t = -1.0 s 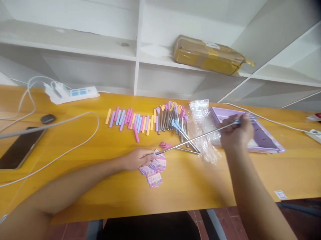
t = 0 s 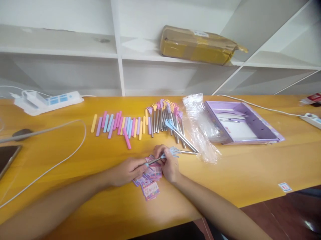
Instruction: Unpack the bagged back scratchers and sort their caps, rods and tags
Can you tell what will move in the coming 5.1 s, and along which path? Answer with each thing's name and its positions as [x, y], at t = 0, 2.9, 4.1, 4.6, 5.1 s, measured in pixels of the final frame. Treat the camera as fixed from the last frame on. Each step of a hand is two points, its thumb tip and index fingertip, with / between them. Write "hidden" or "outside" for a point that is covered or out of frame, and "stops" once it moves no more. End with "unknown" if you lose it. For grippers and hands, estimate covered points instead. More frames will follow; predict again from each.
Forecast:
blue telescopic back scratcher: [156, 159] [150, 155] [194, 146] [244, 154] [237, 149]
left hand: [150, 166]/[145, 175] [146, 164]/[144, 161] [146, 167]/[145, 174] [146, 171]/[142, 178] [145, 170]/[139, 176]
right hand: [165, 147]/[157, 158] [156, 151]/[148, 153] [243, 113]/[224, 130] unknown

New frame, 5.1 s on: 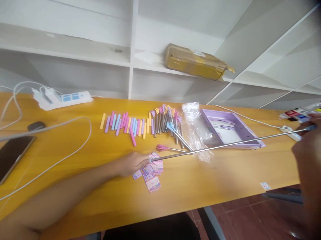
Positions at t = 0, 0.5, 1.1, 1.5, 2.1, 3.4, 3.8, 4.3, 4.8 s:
blue telescopic back scratcher: [226, 145] [163, 147] [154, 151] [146, 140] [144, 138] [180, 135] [158, 139] [155, 141] [151, 144]
clear plastic sleeve: hidden hidden hidden [199, 140] [205, 129] [135, 128] [131, 127] [139, 132] [136, 131]
left hand: [151, 163]/[144, 169] [149, 155]/[143, 163] [149, 154]/[142, 162] [145, 144]/[143, 151] [143, 143]/[143, 143] [133, 132]/[134, 135] [130, 129]/[130, 131] [136, 134]/[134, 135] [142, 140]/[142, 139]

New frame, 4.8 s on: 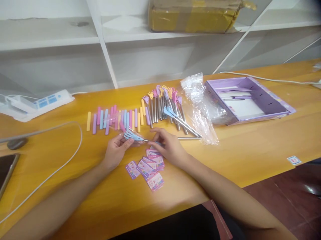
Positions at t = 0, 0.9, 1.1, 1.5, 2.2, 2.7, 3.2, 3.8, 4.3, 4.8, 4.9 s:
blue telescopic back scratcher: [144, 140] [140, 142] [140, 142] [141, 142] [140, 143] [141, 141] [142, 143] [139, 146] [128, 140] [128, 137] [127, 137]
clear plastic sleeve: [123, 128] [121, 124] [122, 125] [124, 128] [125, 130] [127, 130] [125, 129] [113, 132] [111, 126] [115, 125] [115, 126]
left hand: [132, 138]/[134, 136] [133, 140]/[135, 140] [135, 140]/[138, 141] [138, 143]/[141, 144] [140, 145]/[145, 148] [127, 137]/[129, 139] [131, 139]/[132, 142] [138, 146]/[139, 149] [120, 129]/[120, 132] [128, 133]/[130, 134] [127, 132]/[129, 134]
right hand: [149, 142]/[149, 133] [146, 149]/[146, 137] [146, 150]/[145, 136] [146, 151]/[145, 136] [146, 151]/[144, 138] [148, 149]/[146, 137] [148, 150]/[145, 137] [147, 152]/[145, 138] [148, 159]/[144, 145] [144, 165]/[147, 156] [145, 163]/[147, 155]

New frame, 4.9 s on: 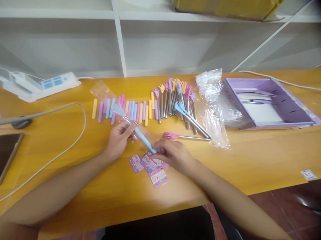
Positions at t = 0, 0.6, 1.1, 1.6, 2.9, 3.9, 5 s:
blue telescopic back scratcher: [135, 129] [135, 122] [137, 122] [133, 122] [139, 125] [139, 125] [161, 159]
clear plastic sleeve: [123, 115] [130, 112] [133, 114] [130, 116] [135, 117] [134, 113] [164, 149]
left hand: [135, 124]/[137, 126] [147, 140]/[143, 143] [150, 140]/[144, 143] [143, 134]/[142, 140] [152, 155]/[152, 144] [150, 152]/[154, 144] [141, 142]/[147, 145]
right hand: [152, 158]/[154, 150] [151, 152]/[156, 146] [151, 152]/[154, 146] [156, 159]/[153, 152] [154, 149]/[155, 144] [151, 150]/[162, 155] [161, 152]/[163, 156]

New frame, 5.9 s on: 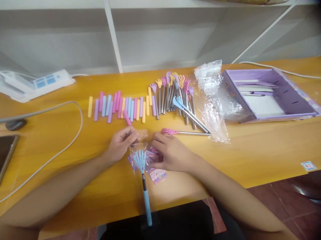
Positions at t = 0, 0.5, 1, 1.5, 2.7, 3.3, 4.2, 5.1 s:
blue telescopic back scratcher: [144, 183] [144, 187] [144, 190] [147, 196] stops
clear plastic sleeve: [143, 178] [143, 181] [143, 184] [146, 190] stops
pink and purple paper tag: [153, 153] [151, 148] [159, 137] [148, 149] [150, 140] [145, 145] [144, 147] [147, 149]
left hand: [139, 133]/[135, 141] [135, 128]/[135, 144] [135, 130]/[137, 147] [132, 139]/[143, 155] [141, 141]/[145, 154] [141, 139]/[149, 145] [141, 136]/[149, 142] [147, 143]/[154, 142]
right hand: [147, 164]/[152, 150] [150, 150]/[152, 148] [164, 139]/[165, 141] [154, 154]/[153, 153] [156, 140]/[156, 138] [155, 146]/[144, 137] [153, 151]/[145, 143] [157, 140]/[151, 142]

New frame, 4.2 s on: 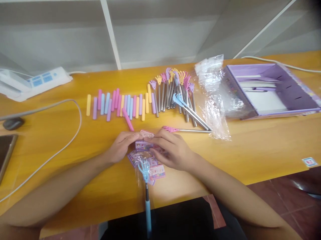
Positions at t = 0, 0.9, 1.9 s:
blue telescopic back scratcher: [147, 192] [147, 194] [148, 184]
clear plastic sleeve: [146, 185] [147, 186] [147, 178]
pink and purple paper tag: [143, 145] [147, 147] [146, 134]
left hand: [140, 134]/[149, 140] [146, 141]/[154, 140] [143, 134]/[143, 140]
right hand: [153, 149]/[144, 141] [157, 138]/[150, 140] [153, 145]/[158, 145]

